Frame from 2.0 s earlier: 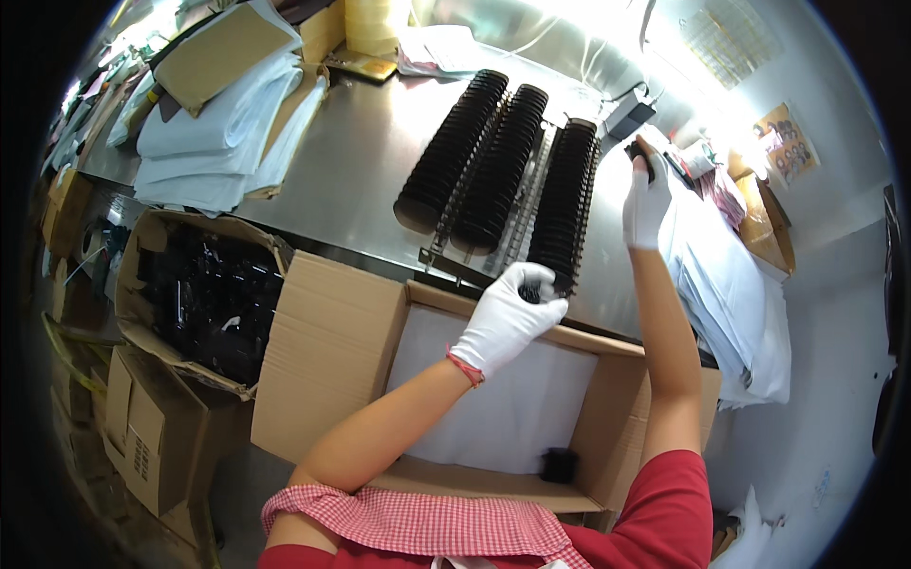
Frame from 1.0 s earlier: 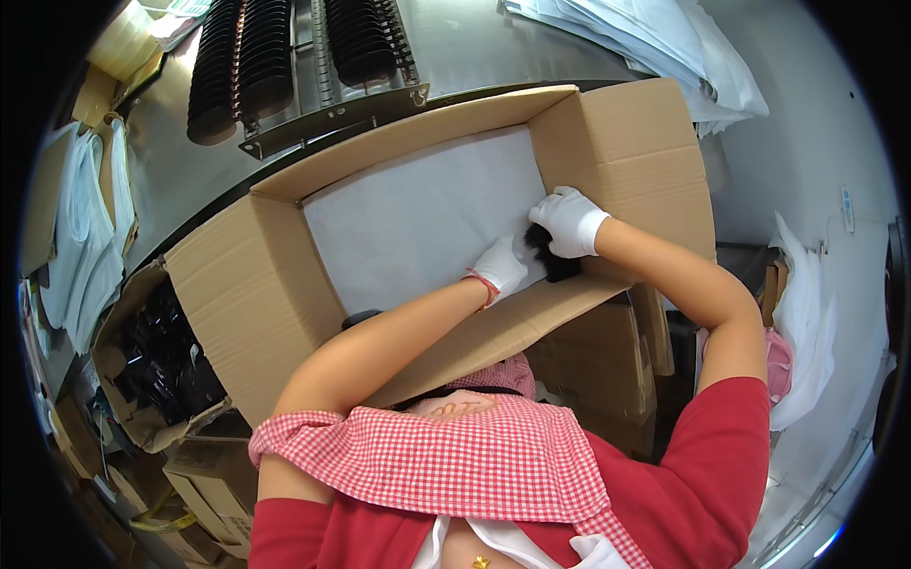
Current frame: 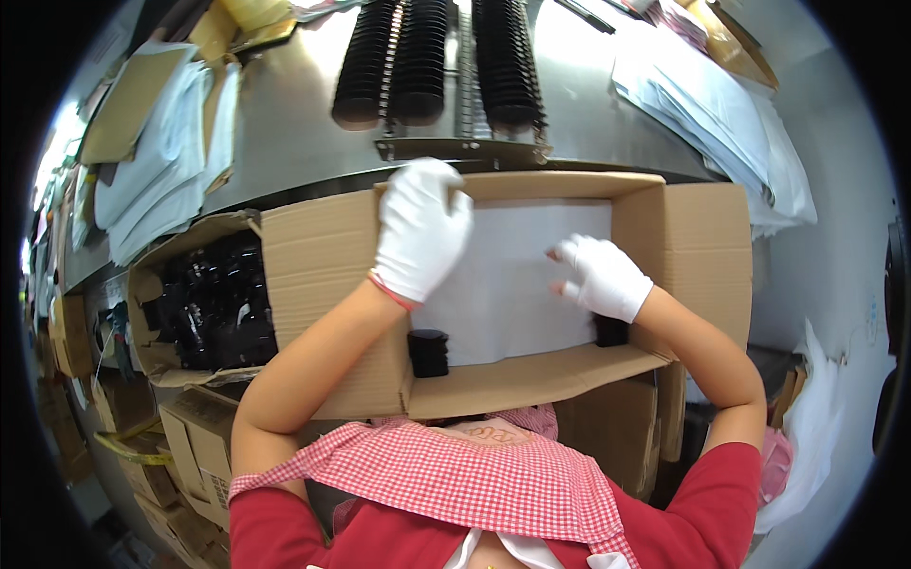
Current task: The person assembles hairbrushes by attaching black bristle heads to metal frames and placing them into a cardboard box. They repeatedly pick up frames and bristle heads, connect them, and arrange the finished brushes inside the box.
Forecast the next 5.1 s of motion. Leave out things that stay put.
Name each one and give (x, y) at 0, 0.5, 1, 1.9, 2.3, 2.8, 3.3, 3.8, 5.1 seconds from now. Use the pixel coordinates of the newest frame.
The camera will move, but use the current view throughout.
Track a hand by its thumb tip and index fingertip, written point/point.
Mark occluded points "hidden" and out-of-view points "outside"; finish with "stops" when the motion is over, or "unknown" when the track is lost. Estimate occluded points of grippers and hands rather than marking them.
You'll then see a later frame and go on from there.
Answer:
metal lens rack: (455, 78) (461, 74) (457, 72) (430, 70) stops
stack of dark lenses: (420, 60) (427, 63) (416, 47) (425, 57) (442, 48) (467, 146) (468, 146) (429, 117) (436, 115)
left hand: (461, 203)/(451, 184) (408, 144)/(401, 144) (415, 142)/(408, 139) (482, 158)/(479, 149) (478, 115)/(479, 113) (492, 142)/(483, 135) (488, 151)/(491, 147) (456, 93)/(456, 95) (467, 116)/(455, 103)
right hand: (555, 288)/(552, 242) (419, 115)/(424, 78) (461, 84)/(436, 55) (428, 74)/(413, 40) (458, 57)/(427, 28) (441, 29)/(447, 6) (424, 44)/(400, 21) (455, 46)/(452, 29) (422, 2)/(425, 10)

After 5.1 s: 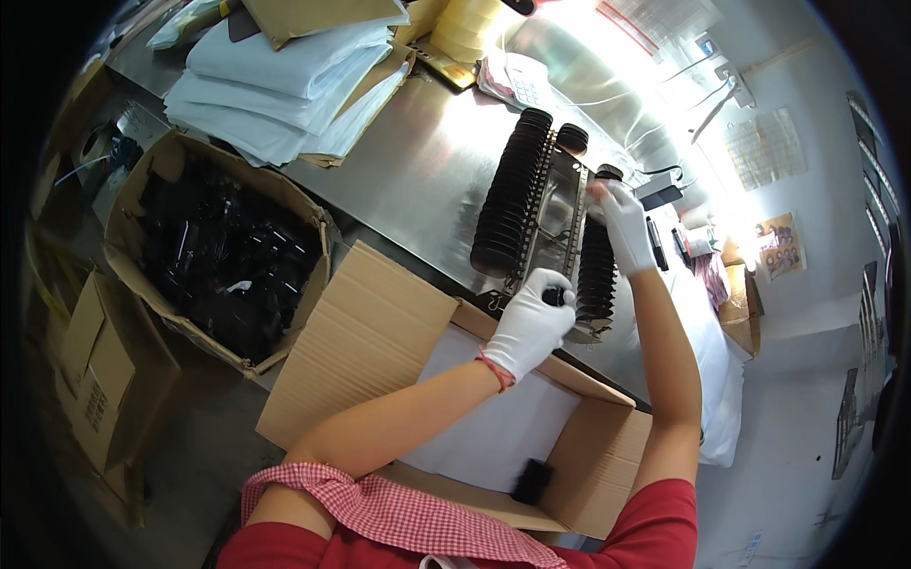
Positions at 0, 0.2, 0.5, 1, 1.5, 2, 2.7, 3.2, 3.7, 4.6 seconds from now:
stack of dark lenses: (554, 296) (558, 334) (550, 325) (537, 304) (579, 418) (542, 462) (560, 466) stops
stack of dark lenses: (512, 192) (512, 192) (512, 192) (512, 192) (512, 192) (512, 192) (520, 202) (500, 250) (547, 331) (579, 309)
left hand: (565, 307)/(563, 290) (545, 336)/(552, 315) (539, 331)/(545, 316) (550, 313)/(551, 286) (569, 383)/(584, 391) (533, 419)/(537, 408) (496, 258)/(493, 202) (484, 257)/(479, 241) (526, 333)/(513, 288) (494, 198)/(495, 177)
right hand: (594, 187)/(584, 187) (577, 150)/(580, 139) (555, 139)/(563, 125) (599, 168)/(601, 151) (564, 414)/(571, 387) (528, 455)/(539, 449) (505, 294)/(513, 300) (515, 310)/(523, 310) (519, 329)/(555, 291) (545, 301)/(572, 276)

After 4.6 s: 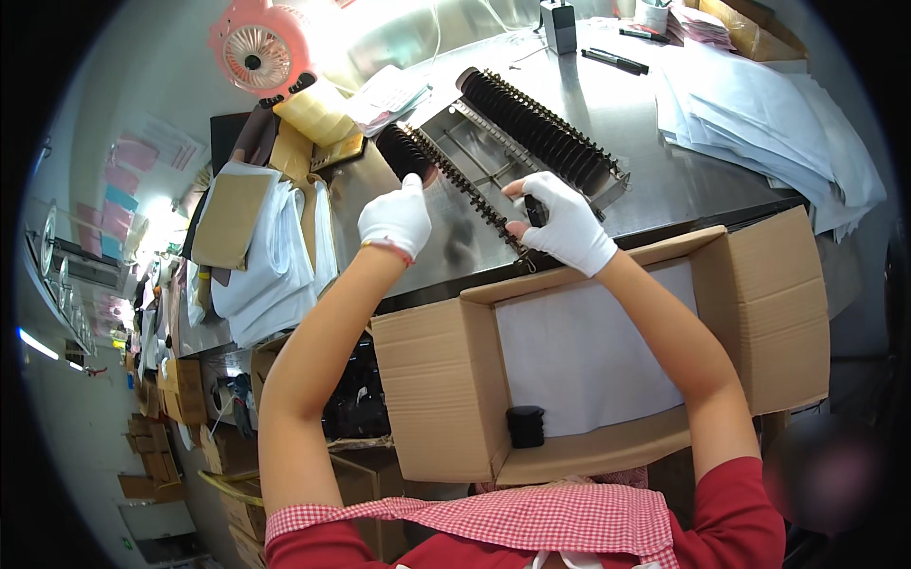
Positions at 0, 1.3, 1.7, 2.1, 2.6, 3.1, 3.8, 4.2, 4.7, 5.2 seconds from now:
stack of dark lenses: (535, 212) (521, 216) (525, 227) (533, 237) (505, 246) (560, 378) (526, 408) (524, 412) (520, 403) (520, 403)
stack of dark lenses: (538, 131) (538, 131) (538, 131) (538, 131) (538, 131) (538, 131) (538, 131) (538, 131) (529, 159) (533, 166)
left hand: (419, 206)/(410, 191) (400, 173)/(399, 170) (441, 177)/(436, 168) (412, 148)/(405, 145) (492, 222)/(492, 221) (561, 400)/(567, 379) (562, 380)/(528, 384) (553, 383)/(537, 375) (567, 200)/(510, 160) (546, 188)/(532, 178)
right hand: (512, 233)/(507, 195) (496, 243)/(498, 197) (511, 250)/(503, 205) (525, 264)/(512, 223) (487, 264)/(503, 211) (595, 387)/(592, 321) (530, 405)/(533, 403) (578, 297)/(574, 291) (487, 249)/(485, 241) (469, 250)/(467, 237)

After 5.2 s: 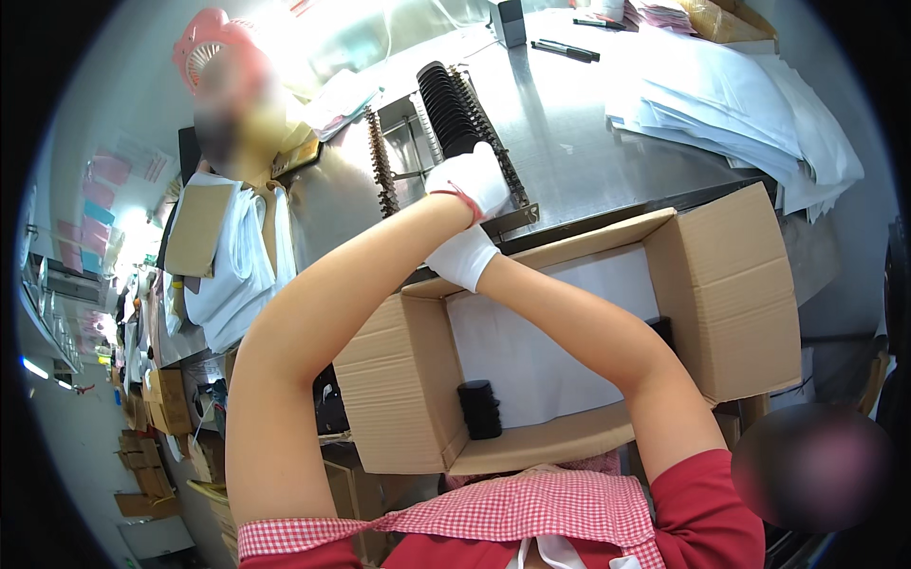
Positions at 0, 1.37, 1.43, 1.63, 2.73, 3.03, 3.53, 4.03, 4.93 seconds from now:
stack of dark lenses: (475, 159) (458, 202) (455, 199) (438, 169) (459, 164) (451, 157) (448, 172) (453, 159) (490, 373)
left hand: (487, 180)/(474, 172) (447, 135)/(446, 125) (433, 131)/(429, 125) (436, 162)/(441, 163) (412, 104)/(407, 92) (443, 164)/(439, 160) (435, 88)/(421, 75) (417, 92)/(407, 93) (483, 391)/(492, 374)
right hand: (415, 245)/(414, 233) (448, 220)/(449, 191) (448, 211)/(451, 179) (422, 201)/(445, 138) (433, 179)/(448, 150) (414, 189)/(441, 123) (434, 194)/(435, 158) (434, 177)/(457, 139) (496, 247)/(472, 221)

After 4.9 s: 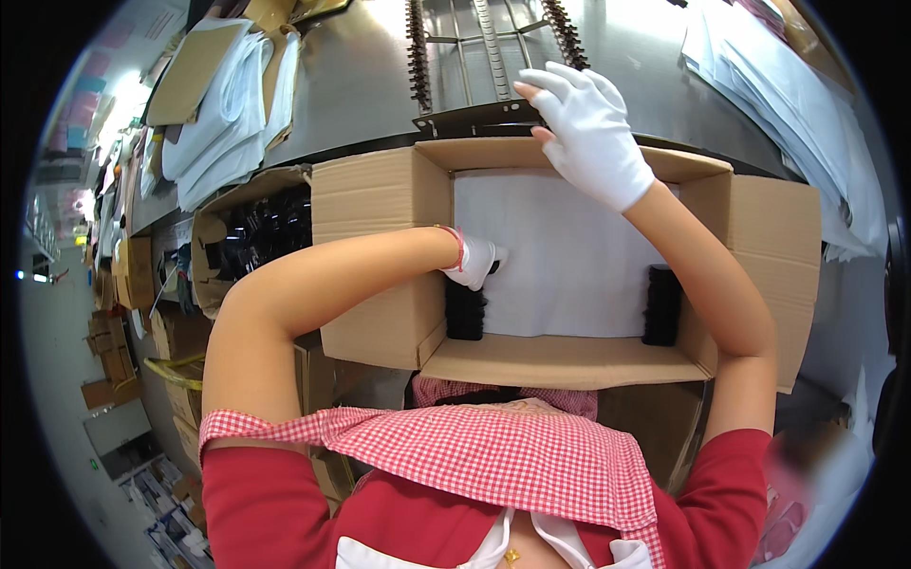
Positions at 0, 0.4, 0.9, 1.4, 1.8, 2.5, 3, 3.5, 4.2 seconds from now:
metal lens rack: (491, 43) (486, 33) outside (259, 125) (222, 238) (257, 238) (415, 208) (659, 376) outside
thin metal rods: hidden hidden hidden hidden (515, 159) (689, 141) hidden hidden hidden
left hand: (471, 287)/(484, 271) (483, 258)/(483, 250) (464, 86)/(345, 21) (234, 164)/(187, 98) (214, 258)/(183, 212) (240, 269)/(223, 215) (352, 244)/(359, 139) (612, 365)/(731, 351) (555, 385)/(597, 393)
right hand: (541, 126)/(524, 89) (484, 120)/(502, 103) outside (422, 131)/(450, 159) (489, 11)/(480, 28) (802, 100)/(793, 100) (856, 305)/(848, 296) (609, 439)/(678, 409) outside

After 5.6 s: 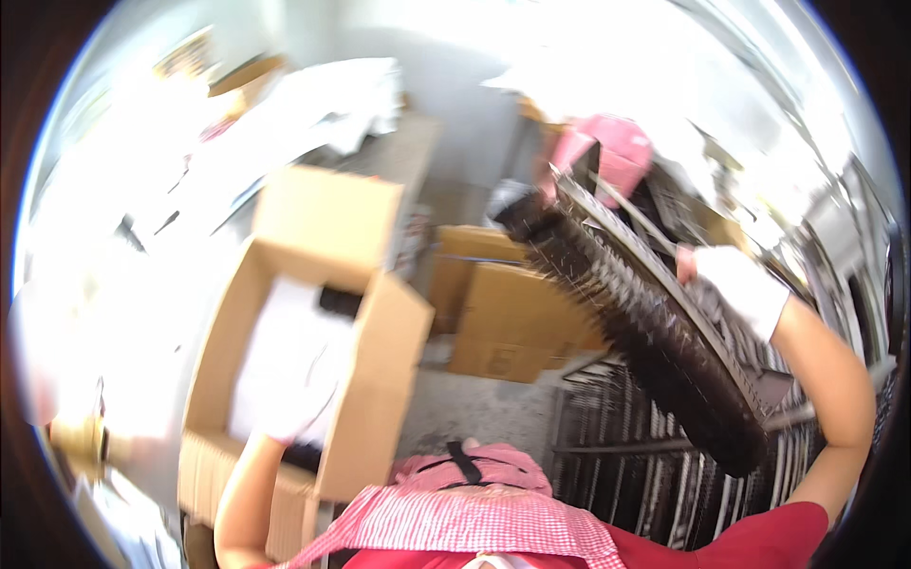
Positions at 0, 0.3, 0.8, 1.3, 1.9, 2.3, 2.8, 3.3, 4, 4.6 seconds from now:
metal lens rack: (655, 306) (319, 368) (124, 314) (117, 348) (154, 350) stops
stack of dark lenses: hidden hidden hidden hidden (194, 306) (192, 305) (183, 316) (199, 341) (192, 347) (206, 346)
left hand: (326, 377)/(318, 340) (227, 261)/(230, 224) (43, 315)/(52, 305) (86, 368)/(76, 357) (211, 369)/(190, 361) (214, 371)/(189, 359) (178, 349)/(179, 338) (202, 340)/(200, 341) (171, 346)/(177, 342) (206, 341)/(205, 343)
right hand: (679, 259)/(689, 286) (401, 297)/(383, 293) (101, 255)/(102, 261) (100, 277)/(98, 296) (213, 329)/(211, 321) (198, 320)/(176, 302) (191, 323)/(170, 319) (175, 297)/(166, 277) (186, 332)/(166, 337) (167, 301)/(153, 295)

